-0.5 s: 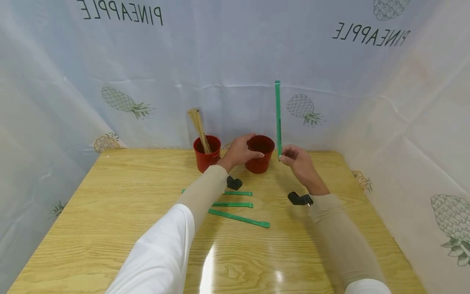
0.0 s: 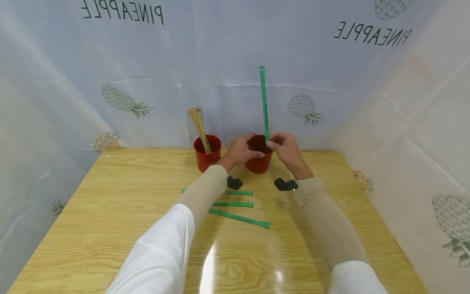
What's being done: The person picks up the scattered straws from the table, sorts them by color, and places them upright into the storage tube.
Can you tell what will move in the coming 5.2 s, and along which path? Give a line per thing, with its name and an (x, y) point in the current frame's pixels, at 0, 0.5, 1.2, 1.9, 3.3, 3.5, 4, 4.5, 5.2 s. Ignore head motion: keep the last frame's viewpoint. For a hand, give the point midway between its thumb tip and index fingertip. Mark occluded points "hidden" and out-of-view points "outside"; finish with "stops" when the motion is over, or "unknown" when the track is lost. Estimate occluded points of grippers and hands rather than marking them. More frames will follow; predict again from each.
green wrapped straw: (265, 106) (256, 107) (248, 112) (247, 126) (251, 144) stops
green wrapped straw: (232, 216) (232, 216) (232, 216) (232, 216) (232, 216) (231, 216) (231, 218) (253, 214) (266, 150)
right hand: (268, 141) (262, 140) (261, 142) (261, 142) (254, 218) (255, 224) (259, 226) (279, 222) (275, 176)

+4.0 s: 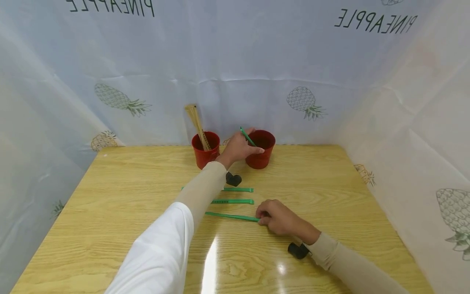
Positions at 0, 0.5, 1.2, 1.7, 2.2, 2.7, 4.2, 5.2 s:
green wrapped straw: (231, 216) (254, 211) (266, 146) (264, 115) (260, 104) (254, 106) (257, 132) (257, 132)
right hand: (259, 224) (279, 220) (275, 173) (270, 147) (265, 135) (262, 133) (263, 160) (243, 192)

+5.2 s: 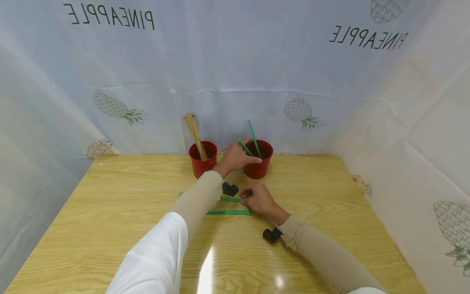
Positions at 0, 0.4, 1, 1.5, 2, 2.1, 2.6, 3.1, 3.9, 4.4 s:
green wrapped straw: (222, 198) (222, 198) (241, 198) (272, 196) (287, 161) (284, 153) (269, 118) (251, 121) (250, 139) (250, 139)
right hand: (240, 201) (244, 205) (270, 207) (305, 207) (308, 186) (301, 180) (278, 152) (265, 148) (262, 153) (251, 191)

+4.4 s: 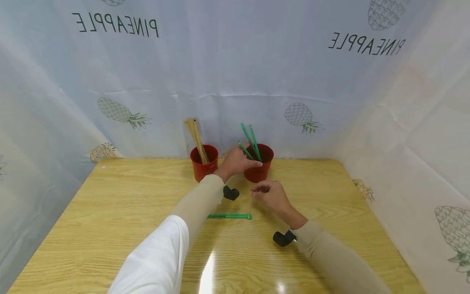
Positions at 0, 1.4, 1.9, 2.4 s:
green wrapped straw: (217, 216) (220, 227) (247, 215) (269, 169)
right hand: (251, 194) (254, 229) (273, 228) (274, 195)

